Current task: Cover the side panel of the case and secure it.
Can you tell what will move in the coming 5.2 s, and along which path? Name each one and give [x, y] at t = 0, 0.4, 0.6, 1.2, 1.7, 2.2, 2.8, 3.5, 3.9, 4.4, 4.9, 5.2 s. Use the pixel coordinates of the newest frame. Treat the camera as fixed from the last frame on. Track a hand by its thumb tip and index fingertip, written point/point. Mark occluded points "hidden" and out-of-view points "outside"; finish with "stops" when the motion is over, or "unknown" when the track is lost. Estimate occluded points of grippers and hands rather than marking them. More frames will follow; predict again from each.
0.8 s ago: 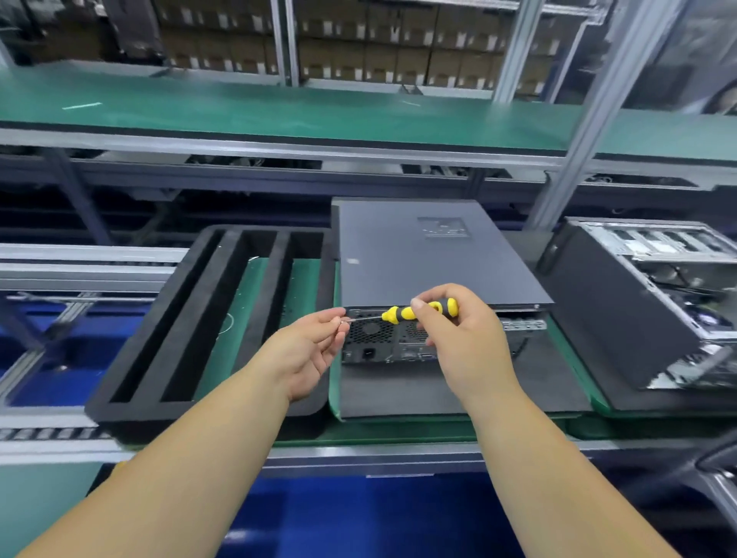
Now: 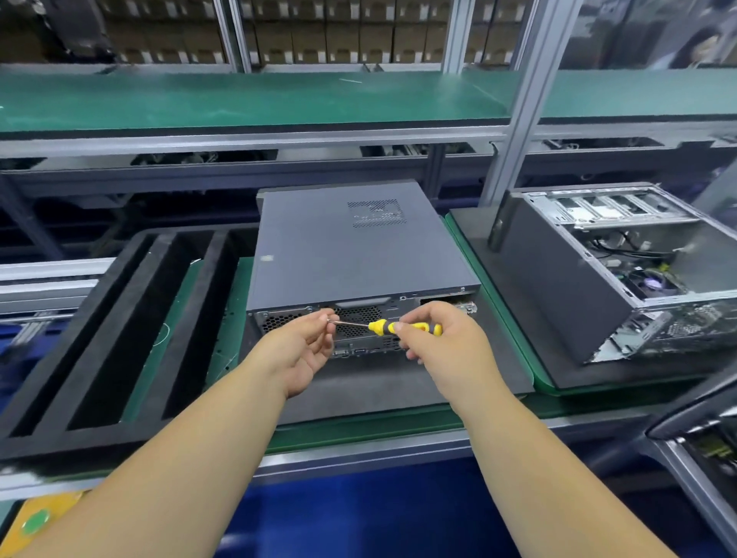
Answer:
yellow and black screwdriver: [388, 328] [346, 360] [339, 360] [332, 359] [330, 356] [332, 354] [332, 355] [328, 361] [329, 357] [331, 353] [331, 356] [325, 358]
small silver screw: [334, 320] [324, 311] [320, 309] [316, 309] stops
right hand: [398, 322]/[401, 324] [343, 370]/[348, 366] [335, 366]/[339, 363] [331, 349]/[322, 368] [323, 348]/[321, 372] [324, 349]/[326, 372] [326, 355]/[328, 374] [331, 351]/[315, 373] [321, 352]/[324, 366] [322, 347]/[332, 364] [321, 344]/[324, 369] [336, 343]/[307, 377]

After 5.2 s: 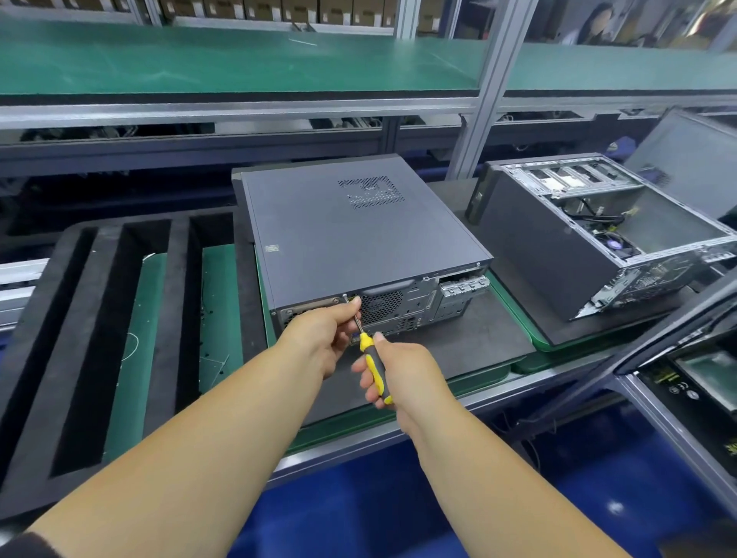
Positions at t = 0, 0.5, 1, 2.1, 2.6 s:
yellow and black screwdriver: [368, 350] [374, 348] [258, 386] outside outside
left hand: [362, 301]/[357, 308] [343, 308]/[344, 311] [242, 410]/[248, 397] outside outside
right hand: [376, 333]/[355, 372] [375, 342]/[376, 357] [267, 347]/[268, 369] outside outside

